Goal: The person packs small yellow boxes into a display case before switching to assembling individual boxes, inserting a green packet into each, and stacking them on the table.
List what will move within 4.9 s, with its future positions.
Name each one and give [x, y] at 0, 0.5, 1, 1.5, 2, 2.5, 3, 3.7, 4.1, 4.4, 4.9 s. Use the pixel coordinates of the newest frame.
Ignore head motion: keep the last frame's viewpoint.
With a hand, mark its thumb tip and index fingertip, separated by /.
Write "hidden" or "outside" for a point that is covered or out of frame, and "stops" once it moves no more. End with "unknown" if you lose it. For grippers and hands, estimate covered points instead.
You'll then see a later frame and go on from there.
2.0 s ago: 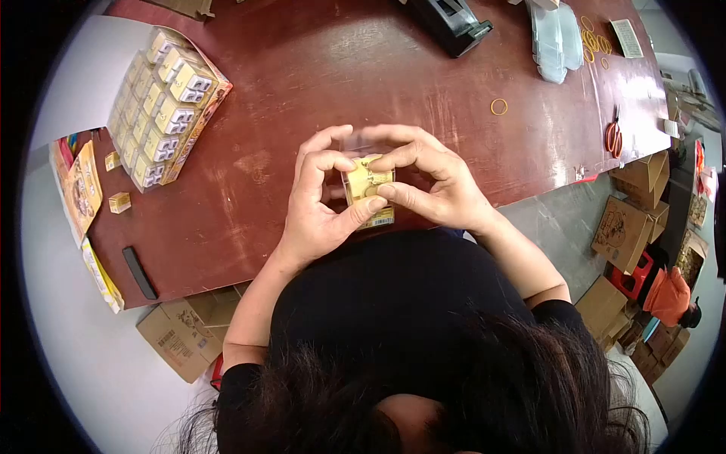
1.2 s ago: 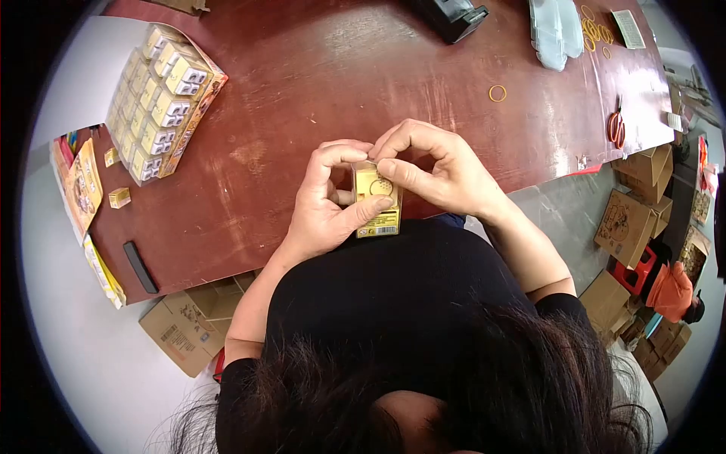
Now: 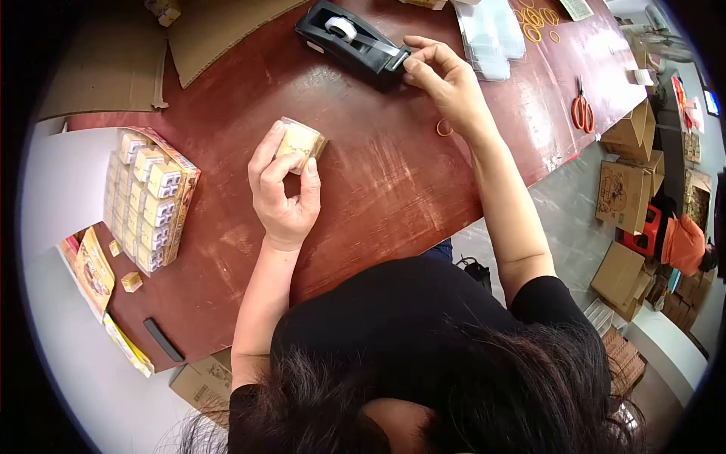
clear plastic case with yellow boxes: [301, 144] [295, 146] [294, 145] [296, 146] [297, 145] [267, 153] [249, 196] [139, 182] [94, 158] [112, 146] [133, 180]
yellow printed display box: [147, 200] [147, 200] [147, 200] [147, 200] [147, 200] [147, 200] [147, 200] [147, 200] [146, 191] [152, 193] [176, 240]
left hand: [309, 160]/[298, 156] [304, 167]/[289, 163] [309, 163]/[295, 156] [307, 164]/[300, 149] [310, 162]/[301, 148] [254, 163]/[227, 145] [217, 228]/[202, 189] [174, 309]/[151, 310] [99, 196]/[89, 197] [104, 210]/[93, 225] [130, 257]/[121, 265]
right hand: [408, 63]/[406, 65] [422, 69]/[430, 67] [315, 156]/[313, 112] [407, 48]/[425, 30] [409, 59]/[406, 61] [357, 139]/[343, 119] [282, 204]/[274, 140] [155, 206]/[133, 150] [107, 143]/[89, 152] [122, 138]/[101, 131] [147, 181]/[123, 162]

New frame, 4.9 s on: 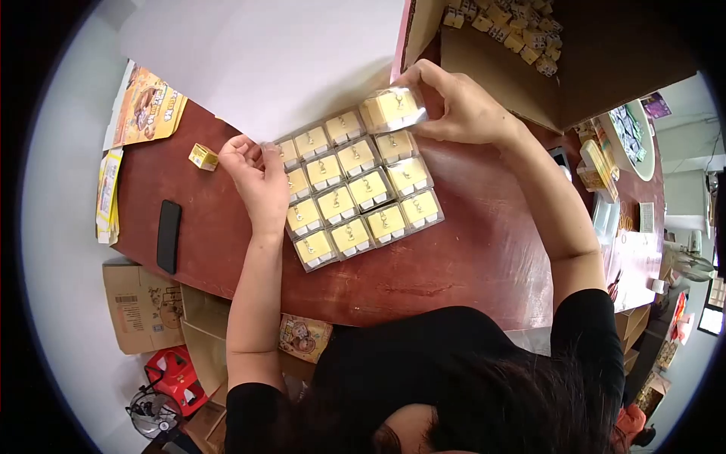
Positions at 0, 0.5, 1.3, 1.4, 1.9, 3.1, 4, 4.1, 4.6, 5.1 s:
clear plastic case with yellow boxes: [392, 109] [377, 108] [383, 107] [384, 105] [388, 116] hidden hidden hidden hidden hidden
yellow printed display box: [354, 187] [353, 191] [353, 191] [353, 191] [354, 193] [363, 188] [412, 184] [410, 183] [399, 179] [379, 169]
left hand: [270, 145]/[247, 138] [180, 127]/[206, 91] [177, 140]/[207, 101] [264, 135]/[244, 121] [249, 139]/[255, 123] [368, 266]/[347, 222] [389, 221]/[398, 182] unknown
right hand: [409, 129]/[402, 87] [387, 133]/[381, 114] [387, 115]/[374, 83] [387, 117]/[371, 82] [374, 148]/[372, 103] [418, 235]/[394, 219] [582, 215]/[576, 212] [581, 222]/[578, 223] [542, 240]/[543, 226] [402, 219]/[412, 207]

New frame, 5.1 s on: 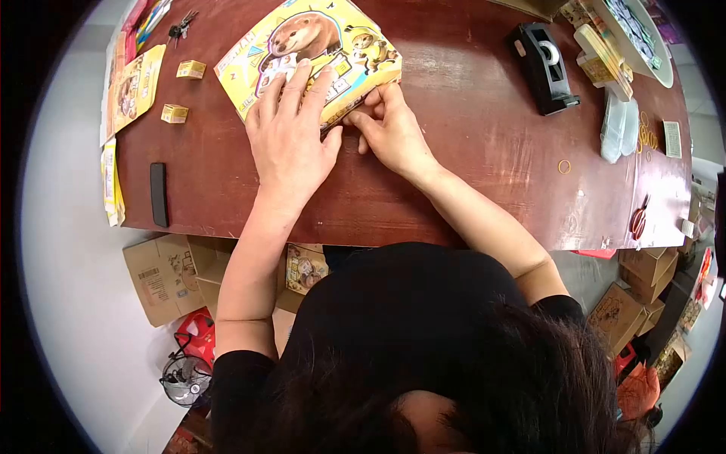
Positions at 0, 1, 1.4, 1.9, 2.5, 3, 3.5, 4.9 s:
yellow printed display box: [309, 62] [133, 130] [121, 185] stops
bunch of keys: [181, 26] [181, 26] [181, 26] [181, 26] [177, 32] hidden hidden [143, 128]
stack of flat yellow cartons: [602, 62] [602, 62] [602, 62] [602, 62] [602, 62] [602, 62] [614, 66] [637, 56]
left hand: [335, 126]/[330, 72] [129, 219]/[117, 197] [113, 216]/[118, 199] [152, 63]/[129, 50] [173, 29]/[166, 35] [142, 84]/[130, 73] [195, 70]/[176, 53] unknown
right hand: [352, 112]/[365, 100] [216, 159]/[190, 76] [251, 89]/[245, 62] [297, 64]/[297, 40] [301, 59]/[302, 38] [313, 57]/[318, 36] [614, 76]/[635, 72] outside

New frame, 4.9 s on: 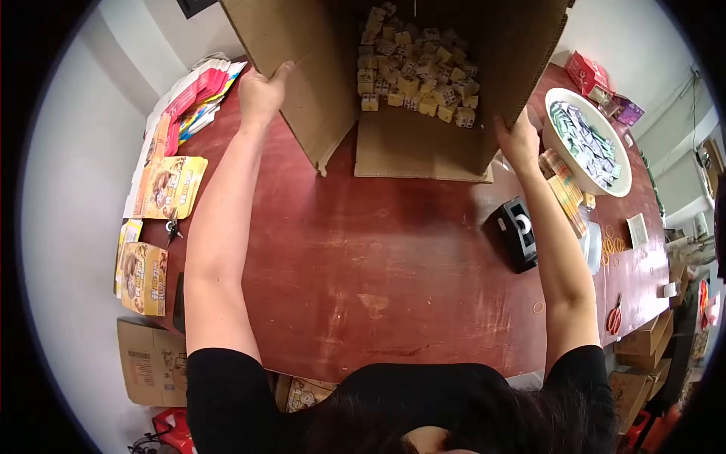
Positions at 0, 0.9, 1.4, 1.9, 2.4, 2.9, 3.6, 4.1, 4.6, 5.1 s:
large open cardboard box: [414, 79] [290, 65] [304, 76] [345, 69] [389, 63] [396, 64] [416, 75] stops
stack of flat yellow cartons: [567, 204] [567, 204] [567, 204] [567, 204] [567, 204] [567, 204] [567, 204] [516, 189] [521, 208] [319, 309]
flat clear plastic sleeve: hidden [457, 134] [500, 164] [500, 164] hidden hidden hidden hidden hidden hidden
left hand: [289, 64]/[279, 63] [189, 110]/[178, 108] [227, 126]/[227, 117] [240, 122]/[239, 111] [279, 100]/[283, 86] [301, 84]/[299, 68] [397, 217]/[382, 170] [369, 271]/[368, 235] [308, 303]/[303, 273] [315, 322]/[318, 301]
right hand: [498, 114]/[511, 96] [455, 152]/[452, 128] [420, 127]/[438, 80] [450, 86]/[452, 84] [497, 102]/[502, 97] [485, 100]/[513, 92] [549, 260]/[577, 263] [504, 204]/[536, 180] [514, 225]/[550, 199] [327, 329]/[333, 320]

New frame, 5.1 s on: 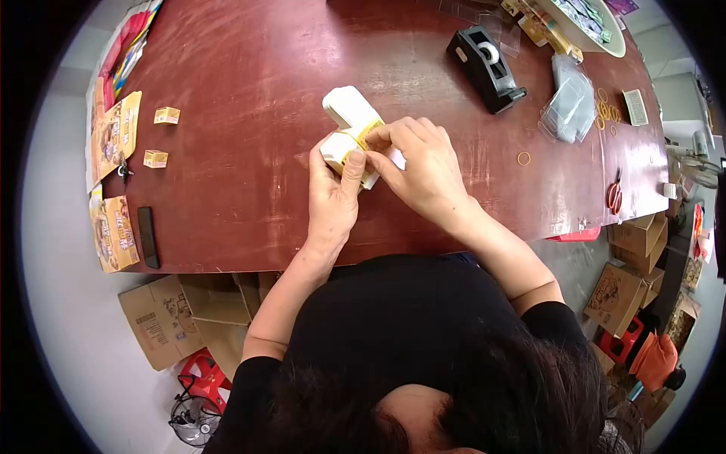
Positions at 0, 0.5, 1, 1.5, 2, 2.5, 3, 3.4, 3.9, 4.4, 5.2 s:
small yellow box: [167, 116] [167, 116] [167, 116] [167, 116] [167, 116] [167, 116] [165, 129] [165, 175] [176, 165] [179, 166] [199, 157]
small yellow box: [155, 159] [155, 159] [155, 159] [155, 159] [155, 159] [155, 159] hidden hidden hidden [148, 186] [145, 189]
stack of flat yellow cartons: [357, 136] [373, 165] [391, 129] [418, 119] [439, 107] stops
handful of green packets: hidden hidden hidden hidden hidden hidden hidden outside [424, 24] [372, 63] [372, 63]
yellow rubber band: [355, 136] [369, 156] hidden hidden hidden hidden hidden hidden hidden hidden hidden
left hand: [357, 152]/[347, 136] [339, 130]/[367, 143] [370, 107]/[383, 111] [428, 107]/[429, 94] [438, 81]/[439, 53] [197, 90]/[184, 85] [174, 125]/[153, 124] [166, 180]/[159, 155] [172, 160]/[161, 135] [153, 180]/[135, 173] [187, 183]/[178, 156]
right hand: [371, 160]/[379, 144] [379, 167]/[383, 162] [383, 234]/[394, 228] [600, 118]/[615, 92] [535, 44]/[546, 22] outside [557, 8]/outside outside [428, 23]/outside [336, 67]/[324, 2] [203, 168]/[177, 144]

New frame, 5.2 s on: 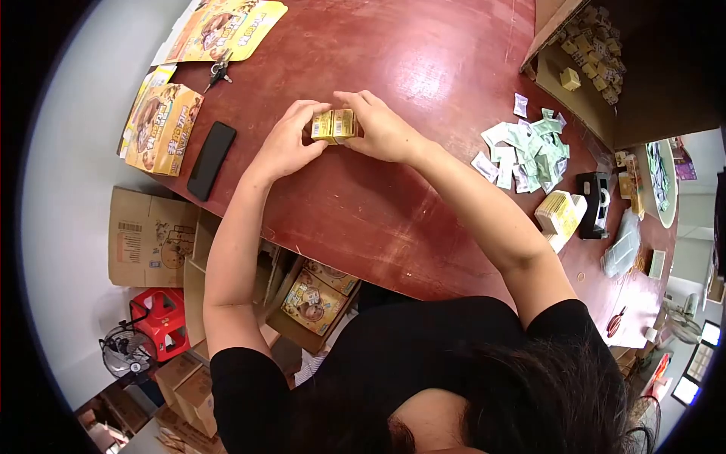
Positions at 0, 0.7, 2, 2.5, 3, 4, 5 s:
small yellow box: [344, 124] [373, 116] [311, 102] [337, 110] stops
small yellow box: [322, 125] [406, 137] stops
single yellow folding carton: hidden hidden hidden hidden [554, 260] [538, 265] [526, 244]
left hand: [321, 142]/[328, 108] [372, 140]/[371, 82] [331, 99]/[287, 75] [528, 207]/[528, 166] [562, 260]/[557, 243] [532, 270]/[527, 236] [521, 250]/[521, 211]
right hand: [350, 140]/[337, 96] [417, 169]/[427, 121] [489, 200]/[503, 163] [562, 233]/[588, 211] [548, 297]/[595, 242] [545, 276]/[551, 260] [530, 256]/[536, 223]

